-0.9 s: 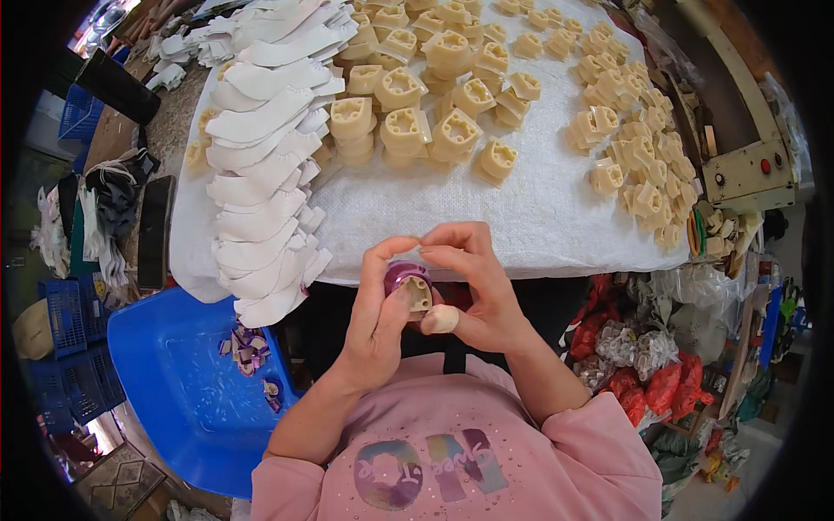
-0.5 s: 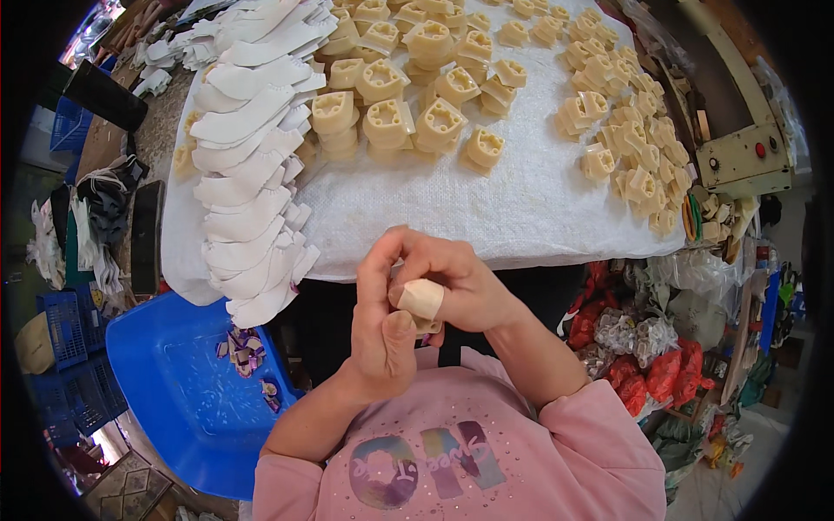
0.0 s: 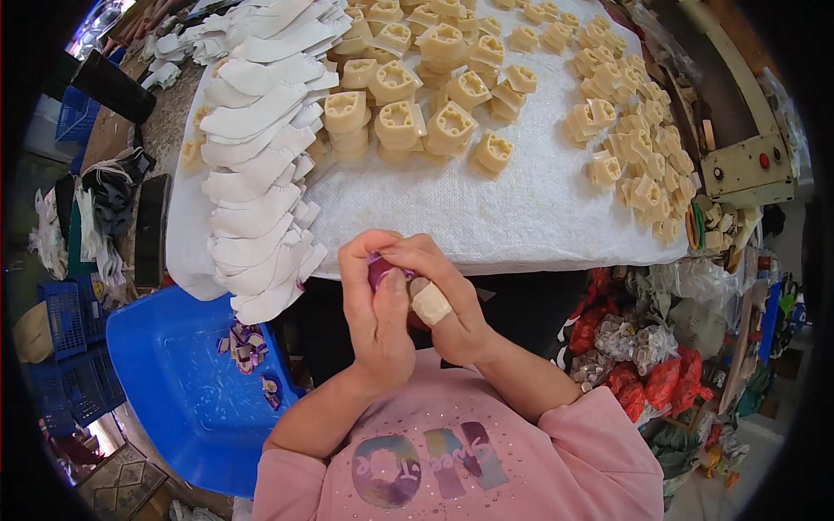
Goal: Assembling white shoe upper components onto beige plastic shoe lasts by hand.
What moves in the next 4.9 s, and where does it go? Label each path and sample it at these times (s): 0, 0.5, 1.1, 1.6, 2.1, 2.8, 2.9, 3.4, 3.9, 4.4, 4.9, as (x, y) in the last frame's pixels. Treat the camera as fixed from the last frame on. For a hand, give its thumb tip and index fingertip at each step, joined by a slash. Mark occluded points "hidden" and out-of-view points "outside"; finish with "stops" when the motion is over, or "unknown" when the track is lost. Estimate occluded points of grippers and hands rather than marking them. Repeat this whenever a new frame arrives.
purple-wrapped shoe heel: (391, 276) (390, 270) (423, 290) (428, 289) (416, 272) (213, 331) (224, 339) (209, 361) stops
white and purple covering strip: hidden hidden hidden hidden hidden hidden hidden hidden hidden (261, 176) (299, 105)
left hand: (390, 276)/(383, 234) (409, 274)/(357, 207) (412, 300)/(423, 250) (451, 297)/(417, 266) (429, 268)/(398, 250) (215, 324)/(208, 318) (228, 332)/(217, 329) (261, 265)/(244, 238) (276, 240)/(267, 224) (277, 245)/(256, 215) (254, 227)/(230, 173)
right hand: (412, 293)/(384, 256) (410, 259)/(409, 228) (436, 253)/(432, 262) (440, 263)/(424, 267) (434, 250)/(417, 235) (343, 204)/(315, 179) (336, 190)/(302, 169) (301, 168)/(289, 162) (247, 181)/(238, 175) (292, 171)/(288, 155) (350, 106)/(360, 67)

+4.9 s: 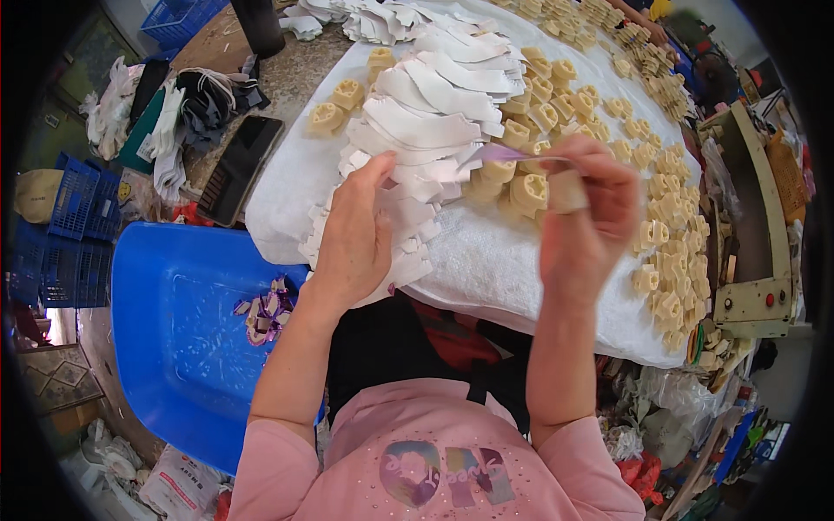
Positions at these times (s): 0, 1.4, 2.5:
white and purple covering strip: (513, 155) (477, 265) (484, 272)
beige plastic heel block: hidden (553, 246) (581, 314)
left hand: (377, 219)/(382, 161) (475, 251)/(486, 252) (485, 269)/(500, 261)
right hand: (549, 179)/(575, 161) (561, 253)/(565, 238) (574, 321)/(600, 298)

